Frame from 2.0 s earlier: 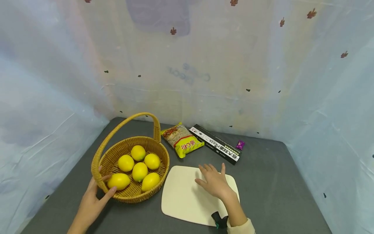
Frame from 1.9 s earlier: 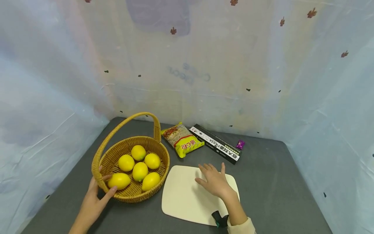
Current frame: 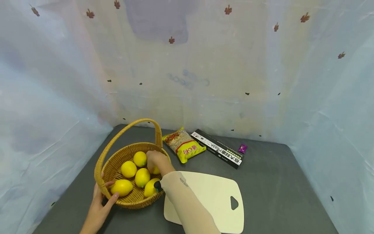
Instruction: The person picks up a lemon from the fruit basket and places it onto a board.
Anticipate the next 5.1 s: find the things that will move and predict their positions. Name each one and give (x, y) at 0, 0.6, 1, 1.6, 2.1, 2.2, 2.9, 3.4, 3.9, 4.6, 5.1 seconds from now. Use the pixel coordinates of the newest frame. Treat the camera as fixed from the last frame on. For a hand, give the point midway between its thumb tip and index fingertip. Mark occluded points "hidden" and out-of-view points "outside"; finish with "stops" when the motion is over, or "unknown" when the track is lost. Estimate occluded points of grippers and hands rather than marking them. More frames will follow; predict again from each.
yellow lemon: (155, 168) (152, 158) (169, 156) (205, 171) (229, 184) stops
right hand: (147, 166) (142, 157) (161, 155) (197, 170) (221, 182) (223, 183) (221, 186) (222, 185) (220, 186) (215, 173) (183, 160)

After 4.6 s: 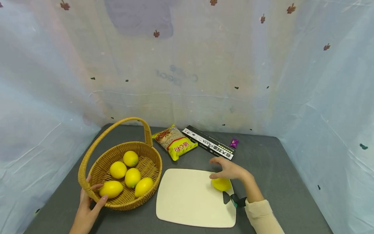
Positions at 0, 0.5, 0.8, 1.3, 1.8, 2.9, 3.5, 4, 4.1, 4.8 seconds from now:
yellow lemon: (133, 177) (133, 177) (133, 177) (133, 177) (132, 183) (129, 187) (128, 175) (159, 167) (167, 169) (197, 183)
right hand: (207, 170) (173, 159) (146, 159) (119, 170) (121, 186) (121, 193) (119, 175) (152, 167) (160, 169) (191, 184)

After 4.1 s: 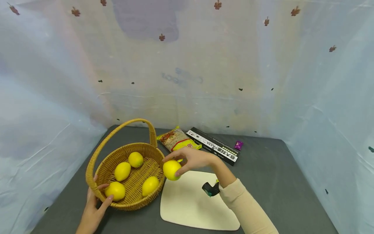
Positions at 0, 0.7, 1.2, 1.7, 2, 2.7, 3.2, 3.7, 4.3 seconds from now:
yellow lemon: (172, 170) (201, 185) (207, 185) (207, 186) (208, 185) stops
right hand: (165, 169) (195, 185) (201, 186) (202, 188) (202, 187) (201, 185) (198, 178) (185, 168) (143, 162)

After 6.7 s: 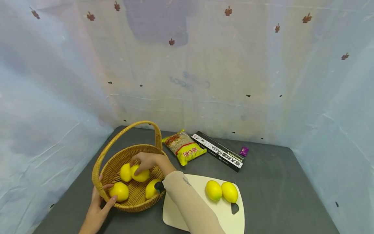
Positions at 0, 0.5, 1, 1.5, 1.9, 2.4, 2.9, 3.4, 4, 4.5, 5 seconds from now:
yellow lemon: (140, 173) (147, 161) (182, 169) (197, 187) (198, 191) (198, 191) (198, 191) (198, 190) (198, 191) stops
right hand: (129, 172) (138, 156) (172, 163) (186, 182) (185, 186) (184, 187) (184, 187) (183, 185) (183, 182) (179, 173) (148, 172)

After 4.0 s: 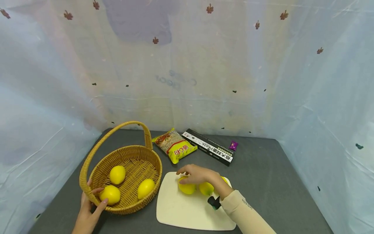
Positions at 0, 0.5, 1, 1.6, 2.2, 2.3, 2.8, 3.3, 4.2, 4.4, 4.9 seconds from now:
yellow lemon: (146, 189) (146, 189) (146, 189) (146, 189) (146, 189) (147, 189) (147, 188) (137, 173) (191, 188) (205, 197) (220, 214)
right hand: (175, 180) (170, 171) (139, 172) (127, 191) (132, 199) (133, 200) (136, 198) (128, 180) (183, 191) (196, 199) (212, 215)

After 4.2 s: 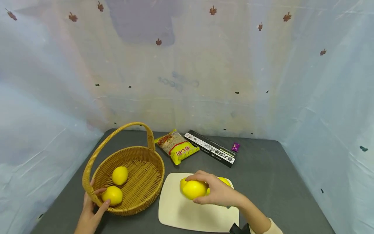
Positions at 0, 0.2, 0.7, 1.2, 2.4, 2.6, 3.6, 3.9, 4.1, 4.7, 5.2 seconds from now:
yellow lemon: (194, 189) (208, 198) (223, 215) (223, 214) (225, 215) stops
right hand: (186, 192) (199, 200) (215, 217) (217, 216) (219, 217) (220, 217) (188, 182) (147, 179) (126, 179) (103, 175) (106, 191)

